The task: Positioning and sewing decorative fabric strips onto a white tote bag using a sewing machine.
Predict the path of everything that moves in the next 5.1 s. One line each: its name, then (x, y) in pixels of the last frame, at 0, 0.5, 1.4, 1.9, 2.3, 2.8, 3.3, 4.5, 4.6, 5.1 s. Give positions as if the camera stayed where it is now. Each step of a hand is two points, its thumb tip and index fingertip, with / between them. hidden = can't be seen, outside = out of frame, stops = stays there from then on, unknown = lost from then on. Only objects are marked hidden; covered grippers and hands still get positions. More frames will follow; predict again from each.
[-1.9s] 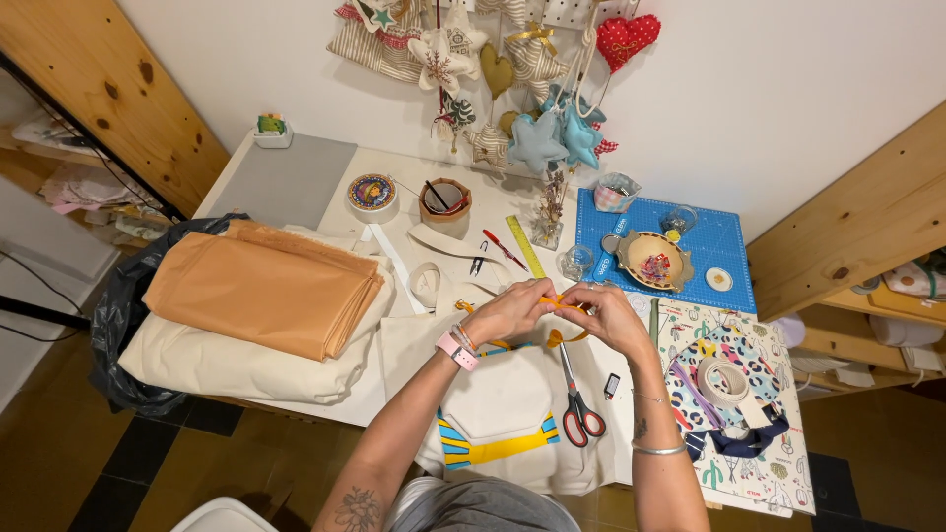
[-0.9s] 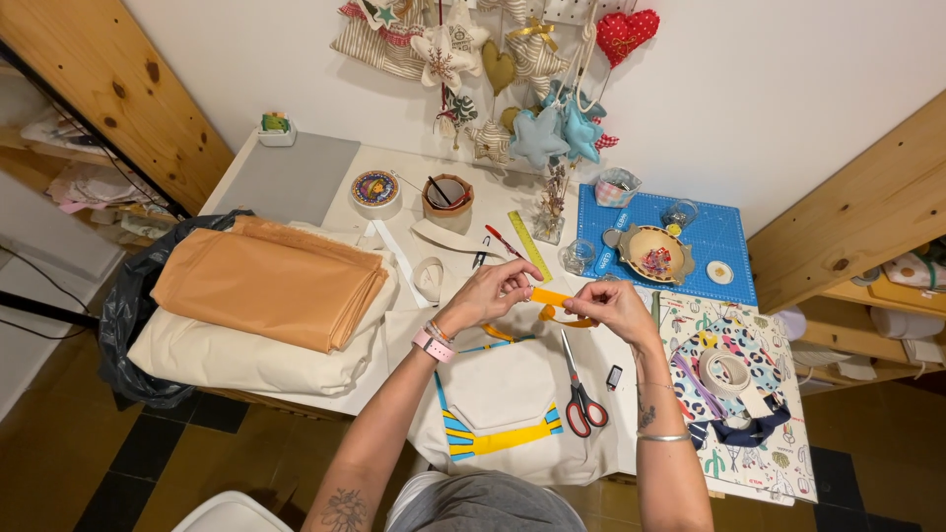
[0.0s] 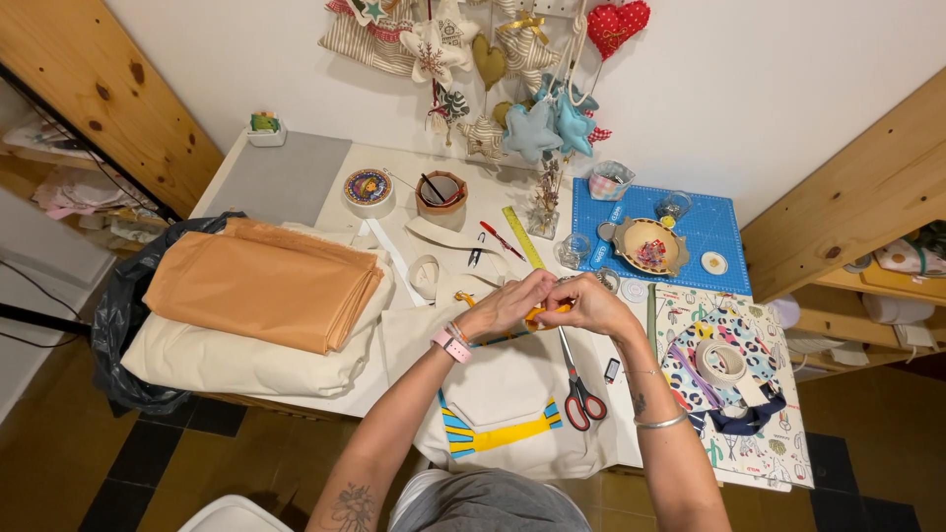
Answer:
short orange fabric strip: (541, 312) (553, 318) (552, 273) (573, 278) (611, 292) (645, 305) (646, 304) (587, 295) (583, 291) (560, 295)
coiled orange ribbon: (535, 321) (567, 331) (527, 298) (558, 307) (583, 315) (624, 319) (617, 322) stops
red and black scissors: (576, 386) (576, 386) (572, 381) (587, 333) (614, 327) (654, 339) (662, 341) (615, 383) stops
left hand: (544, 284)/(553, 298) (541, 322)/(533, 331) (549, 267)/(554, 274) (565, 276)/(570, 292) (605, 281)/(601, 299) (640, 292)/(636, 307) (643, 298)/(639, 313) (588, 296)/(591, 282) (583, 304)/(584, 286) (553, 307)/(560, 303)
right hand: (538, 322)/(551, 322) (553, 331)/(561, 329) (571, 401)/(582, 385) (583, 342)/(573, 329) (605, 335)/(604, 331) (644, 345)/(640, 343) (649, 348)/(643, 346) (587, 288)/(584, 273) (584, 290)/(584, 276) (575, 287)/(571, 277)

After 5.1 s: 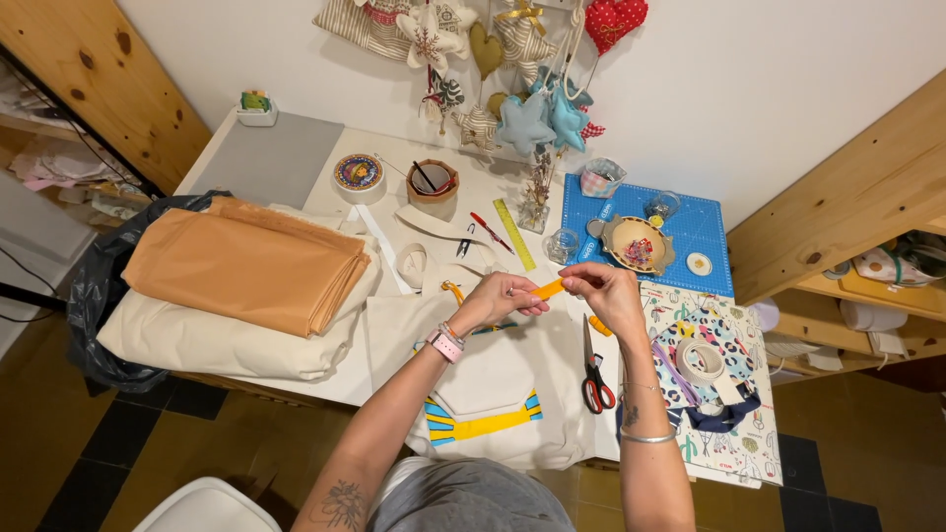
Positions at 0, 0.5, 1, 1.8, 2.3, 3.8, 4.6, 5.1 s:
left hand: (541, 302)/(547, 298) (543, 288)/(551, 280) (546, 282)/(547, 275) (533, 266)/(533, 264) (534, 267)/(535, 261) (547, 281)/(552, 272) (544, 273)/(543, 257) (548, 285)/(541, 266)
right hand: (564, 283)/(560, 273) (550, 283)/(555, 267) (553, 275)/(559, 265) (559, 275)/(564, 258) (550, 281)/(552, 267) (555, 290)/(556, 284) (548, 292)/(540, 292) (557, 283)/(558, 284)

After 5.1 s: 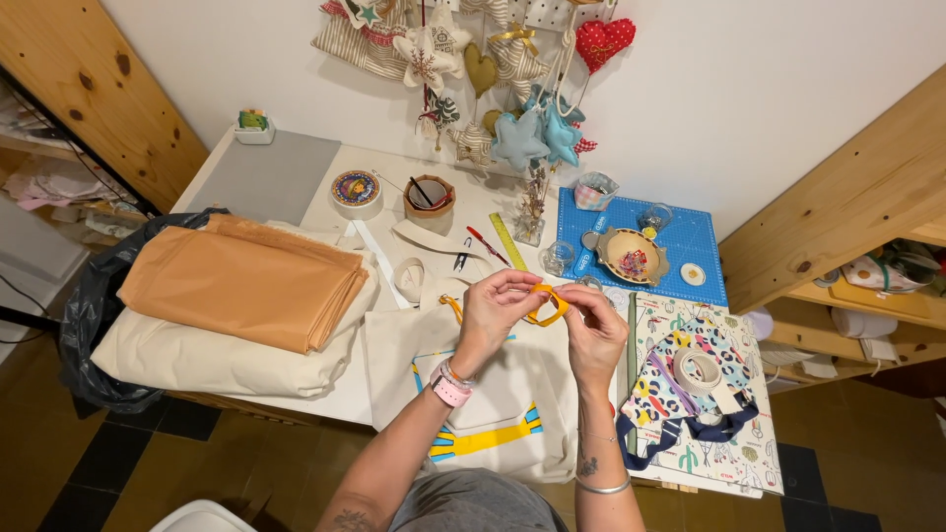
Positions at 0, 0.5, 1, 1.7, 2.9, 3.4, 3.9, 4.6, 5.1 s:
left hand: (549, 297)/(541, 278) (549, 303)/(545, 286) (544, 296)/(544, 286) (534, 287)/(538, 281) (545, 292)/(542, 280) (540, 292)/(542, 283) (551, 306)/(552, 287) (533, 300)/(538, 317) (529, 303)/(540, 294)
right hand: (558, 295)/(559, 296) (555, 292)/(556, 293) (554, 295)/(556, 294) (550, 298)/(557, 288) (551, 288)/(547, 283) (550, 289)/(548, 284) (554, 287)/(555, 285) (549, 284)/(549, 279) (548, 285)/(547, 282)

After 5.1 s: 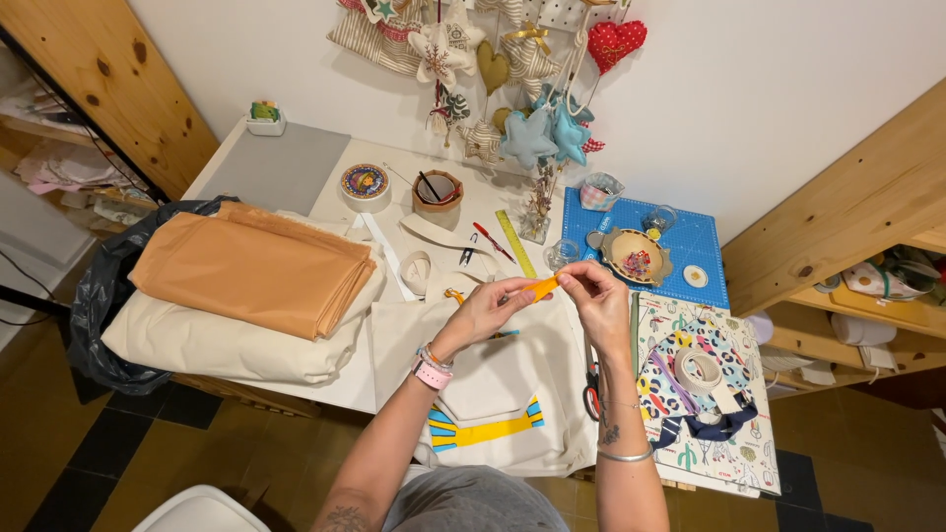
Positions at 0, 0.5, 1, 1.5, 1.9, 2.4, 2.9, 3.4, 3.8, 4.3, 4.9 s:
short orange fabric strip: (541, 288) (528, 286) (528, 275) (537, 266) (538, 268) (555, 275) (543, 279) (530, 303) (522, 308) (515, 255) (516, 311)
white tote bag with colored strips: (483, 387) (483, 387) (483, 387) (483, 387) (483, 387) (483, 387) (483, 387) (484, 359) (479, 367) stops
left hand: (538, 292)/(547, 284) (536, 287)/(547, 288) (525, 281)/(533, 276) (523, 269)/(522, 258) (524, 267)/(524, 257) (541, 277)/(538, 265) (501, 286)/(487, 280) (521, 236)/(517, 237) (448, 313)/(413, 281) (517, 309)/(508, 306) (514, 312)/(511, 307)
right hand: (556, 275)/(555, 273) (540, 284)/(539, 281) (546, 267)/(545, 266) (557, 258)/(556, 256) (558, 262)/(560, 258) (568, 270)/(571, 265) (557, 271)/(557, 271) (532, 289)/(531, 292) (522, 299)/(521, 300) (521, 259)/(520, 261) (517, 313)/(519, 314)

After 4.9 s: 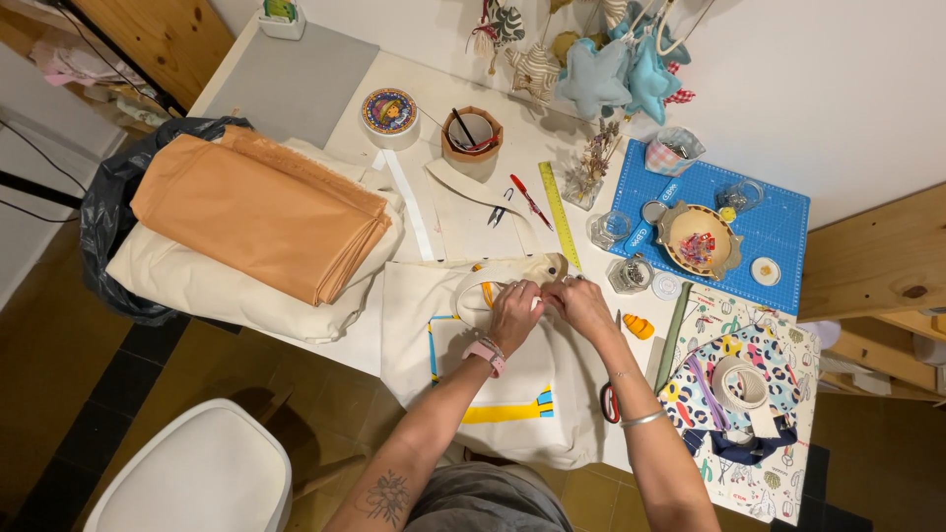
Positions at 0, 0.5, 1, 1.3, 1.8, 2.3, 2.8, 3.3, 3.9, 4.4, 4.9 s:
short orange fabric strip: (544, 299) (543, 306) (545, 330) (546, 328) (550, 319) (551, 325) (556, 309) (606, 279) (682, 388) outside outside
left hand: (542, 299)/(540, 295) (536, 325)/(539, 312) (530, 370)/(524, 339) (540, 314)/(533, 309) (538, 306)/(556, 299) (547, 304)/(560, 295) (549, 317)/(559, 296) (602, 286)/(602, 297) (690, 380)/(667, 390) outside outside
right hand: (546, 301)/(547, 302) (552, 315)/(544, 310) (553, 347)/(547, 345) (558, 349)/(548, 346) (558, 338)/(555, 337) (554, 333)/(551, 333) (561, 309)/(556, 310) (613, 285)/(611, 276) (696, 370)/(698, 357) outside outside

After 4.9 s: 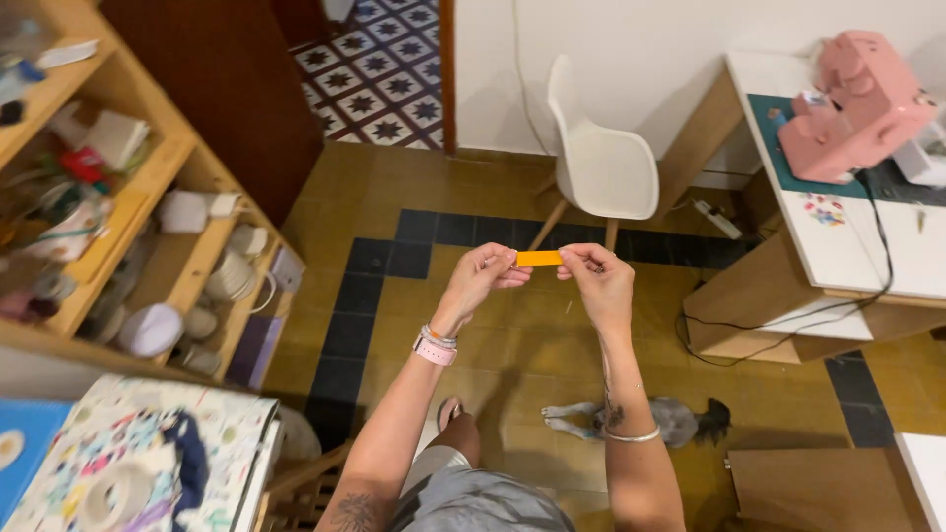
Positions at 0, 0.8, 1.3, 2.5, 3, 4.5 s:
short orange fabric strip: (540, 259) (788, 51) (833, 36) (815, 97) (822, 76) (813, 106)
left hand: (512, 254)/(520, 258) (782, 44)/(771, 46) (830, 27)/(831, 29) (819, 92)/(815, 95) (813, 71)/(823, 67) (804, 82)/(815, 85)
right hand: (564, 252)/(563, 246) (804, 54)/(802, 54) (841, 42)/(839, 43) (815, 95)/(816, 96) (824, 79)/(819, 90) (805, 132)/(807, 140)

